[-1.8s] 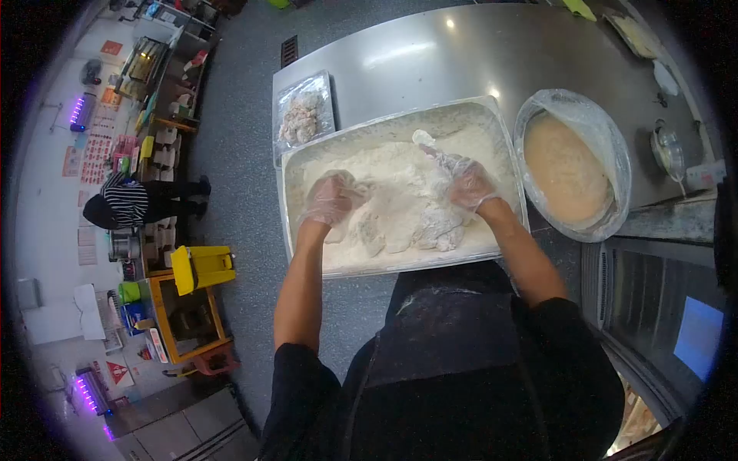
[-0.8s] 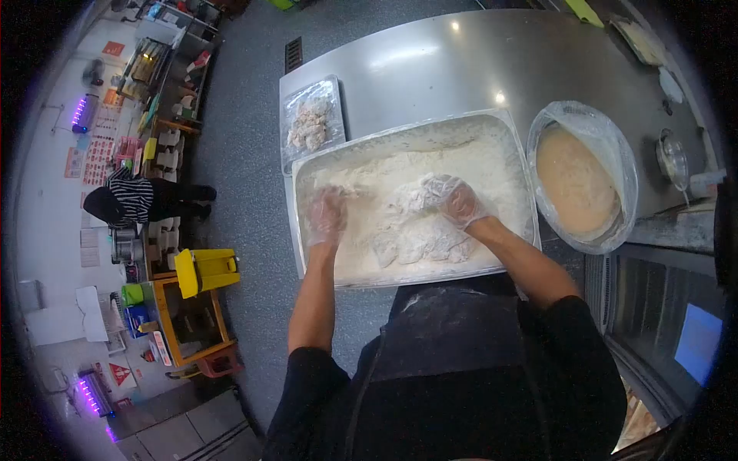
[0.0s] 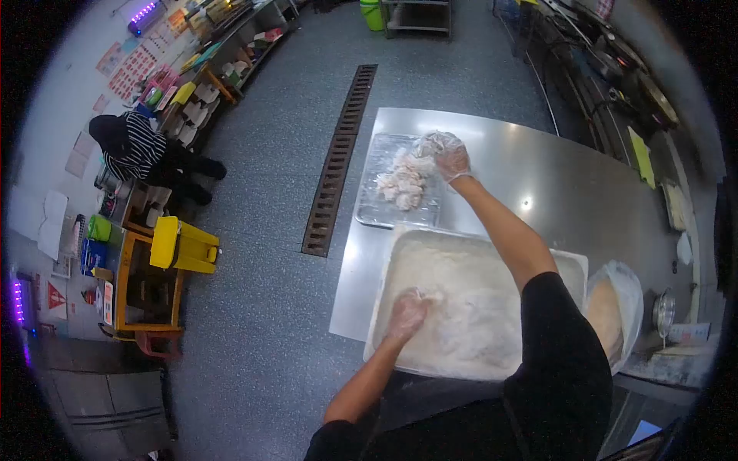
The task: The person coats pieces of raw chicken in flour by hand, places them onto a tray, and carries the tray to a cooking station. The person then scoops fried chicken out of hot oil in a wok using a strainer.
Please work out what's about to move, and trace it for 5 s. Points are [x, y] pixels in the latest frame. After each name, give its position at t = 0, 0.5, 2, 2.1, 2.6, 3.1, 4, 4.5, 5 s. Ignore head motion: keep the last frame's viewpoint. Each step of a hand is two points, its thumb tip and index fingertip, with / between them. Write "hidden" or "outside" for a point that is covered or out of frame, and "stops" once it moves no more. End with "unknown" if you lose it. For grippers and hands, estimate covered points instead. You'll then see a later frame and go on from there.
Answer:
flour-coated chicken piece: [422, 153] [407, 159] stops
flour-coated chicken piece: [427, 298] [420, 231] [411, 188] [411, 188] [411, 188] [411, 188] [411, 188] [411, 188] hidden
flour-coated chicken piece: hidden hidden hidden hidden [466, 288] [432, 276] [430, 264] [431, 268] [441, 233]
flour-coated chicken piece: hidden hidden [529, 289] [542, 292] [508, 275] [464, 301] [465, 278] [480, 286] [472, 291]
left hand: [429, 301]/[426, 297] [421, 235]/[418, 229] [498, 323]/[488, 310] [494, 322]/[486, 312] [489, 302]/[490, 295] [454, 293]/[447, 293] [447, 287]/[449, 273] [449, 288]/[451, 284] [472, 238]/[472, 240]
right hand: [432, 149]/[428, 140] [449, 174]/[451, 162] [548, 301]/[545, 291] [559, 308]/[556, 301] [530, 289]/[526, 281] [474, 318]/[472, 308] [467, 292]/[473, 280] [487, 303]/[486, 292] [479, 305]/[480, 293]

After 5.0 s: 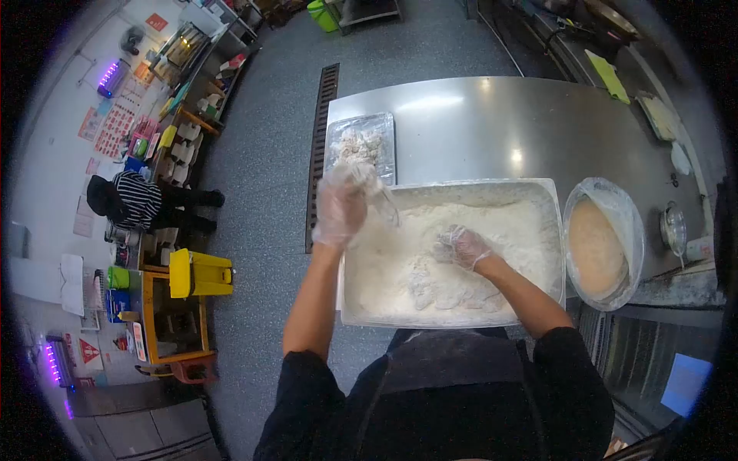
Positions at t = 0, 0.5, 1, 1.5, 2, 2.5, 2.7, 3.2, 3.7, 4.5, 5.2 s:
flour-coated chicken piece: [362, 184] [364, 158] [362, 173] stops
flour-coated chicken piece: [444, 243] [458, 242] [489, 226] [513, 221] [478, 177] [363, 132] [362, 142] stops
flour-coated chicken piece: hidden hidden hidden hidden hidden hidden hidden hidden [437, 255] [478, 213] [445, 165]
left hand: [373, 177]/[373, 178] [349, 150]/[350, 149] [338, 183]/[334, 176] [345, 193]/[346, 192] [424, 278]/[416, 270] [426, 286]/[415, 278] [425, 284]/[417, 273] [406, 281]/[401, 271] [410, 261]/[413, 252] [412, 272]/[400, 266] [403, 268]/[401, 261]
right hand: [442, 250]/[442, 239] [446, 242]/[444, 227] [467, 226]/[465, 223] [493, 221]/[494, 212] [455, 178]/[449, 172] [346, 129]/[349, 126] [353, 148]/[354, 140] [460, 256]/[455, 242] [440, 263]/[434, 257] [481, 205]/[477, 201] [454, 166]/[445, 152]

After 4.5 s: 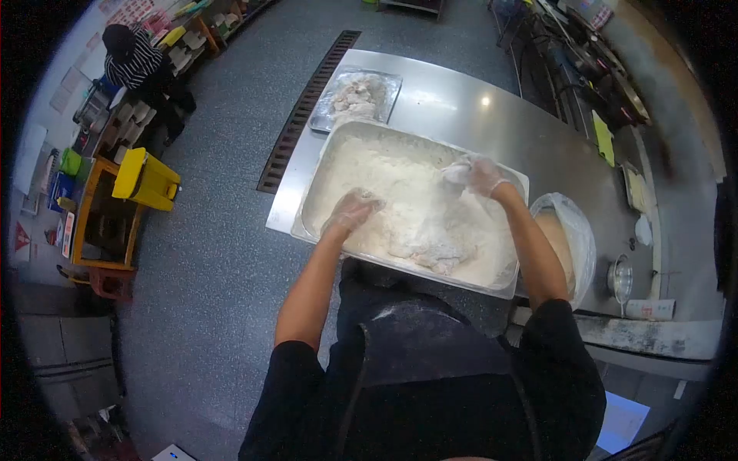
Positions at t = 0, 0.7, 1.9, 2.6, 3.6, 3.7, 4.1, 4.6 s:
flour-coated chicken piece: [457, 176] [448, 117] [370, 86] stops
flour-coated chicken piece: hidden hidden hidden [415, 227] [437, 204] [440, 200] [477, 193] [482, 189]
left hand: [381, 202]/[368, 197] [375, 194]/[372, 190] [392, 223]/[378, 217] [406, 228]/[413, 223] [428, 201]/[431, 196] [421, 201]/[421, 194] [408, 197]/[407, 200] [381, 196]/[397, 183]
right hand: [461, 171]/[458, 168] [454, 123]/[449, 110] [427, 134]/[422, 125] [438, 239]/[443, 209] [450, 214]/[448, 201] [454, 205]/[455, 197] [470, 205]/[473, 195] [486, 205]/[489, 192]

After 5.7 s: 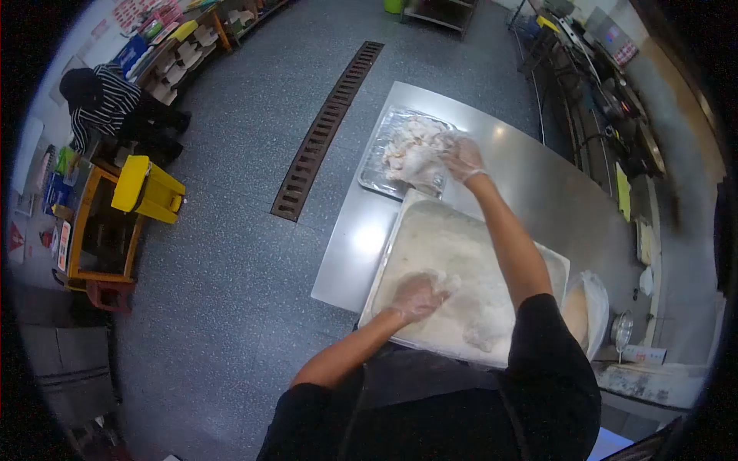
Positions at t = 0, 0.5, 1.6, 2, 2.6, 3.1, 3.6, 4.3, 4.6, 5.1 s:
flour-coated chicken piece: [429, 156] [415, 165] [411, 165] [411, 165] [411, 165] [411, 165] [411, 165] hidden hidden hidden
flour-coated chicken piece: hidden hidden [504, 310] [520, 315] [516, 293] [538, 289] [543, 280] [436, 125] [429, 136] [424, 140]
left hand: [453, 288]/[439, 280] [447, 279]/[442, 269] [445, 280]/[441, 271] [448, 272]/[437, 266] [448, 276]/[441, 272] [441, 275]/[437, 271] [447, 276]/[441, 272] [439, 284]/[433, 277] [437, 288]/[433, 282] [438, 280]/[434, 273]
right hand: [440, 155]/[444, 137] [431, 156]/[441, 154] [509, 319]/[516, 301] [528, 315]/[524, 299] [519, 302]/[531, 288] [536, 292]/[542, 285] [544, 290]/[544, 273] [438, 124]/[436, 113] [445, 147]/[452, 135] [508, 313]/[518, 281]

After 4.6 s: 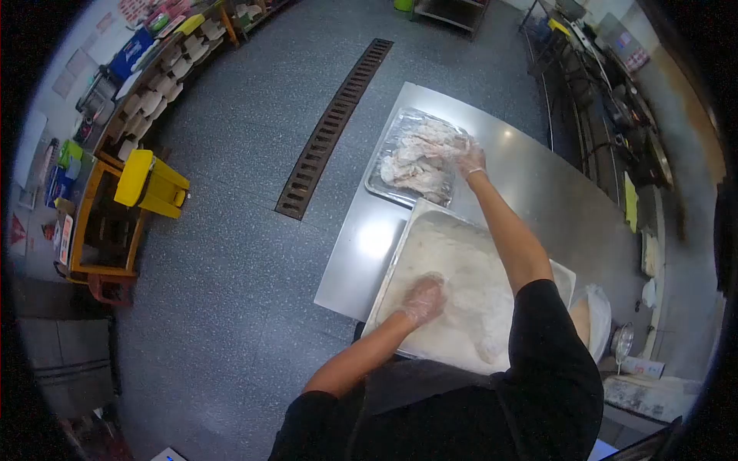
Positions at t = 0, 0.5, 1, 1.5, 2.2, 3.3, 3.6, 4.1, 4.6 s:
flour-coated chicken piece: [490, 343] [490, 343] [506, 340] [514, 317] [517, 284] [536, 300] [540, 300] [472, 300] [472, 300]
left hand: [442, 299]/[438, 293] [444, 291]/[440, 284] [433, 285]/[428, 280] [438, 286]/[434, 283] [438, 288]/[436, 280] [437, 287]/[434, 282] [439, 285]/[434, 280] [441, 273]/[430, 265] [488, 283]/[486, 280]
right hand: [456, 154]/[463, 141] [512, 327]/[524, 295] [513, 335]/[523, 321] [510, 328]/[522, 304] [516, 288]/[516, 278] [538, 306]/[538, 297] [539, 306]/[537, 292] [515, 298]/[524, 284] [502, 294]/[507, 281]

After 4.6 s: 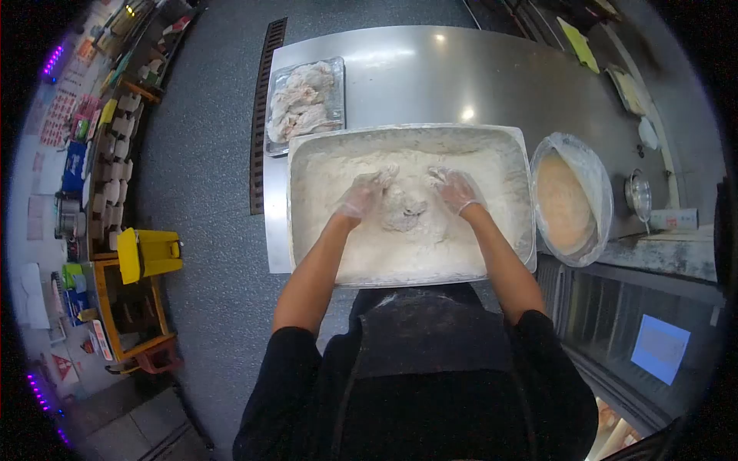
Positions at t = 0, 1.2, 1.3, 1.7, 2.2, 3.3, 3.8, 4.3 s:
flour-coated chicken piece: [405, 211] [384, 214] [380, 212] [400, 184] [398, 175] [312, 76] [282, 81] [291, 83]
left hand: [388, 180]/[393, 178] [347, 212]/[347, 208] [349, 216]/[351, 211] [356, 236]/[352, 229] [354, 252]/[349, 243] [341, 243]/[348, 223] [332, 247]/[341, 218] [326, 233]/[337, 228]
right hand: [431, 185]/[435, 169] [396, 214]/[389, 206] [394, 213]/[382, 207] [400, 189]/[383, 182] [407, 184]/[389, 174] [307, 68]/[305, 60] [279, 68]/[280, 68] [297, 58]/[296, 57]

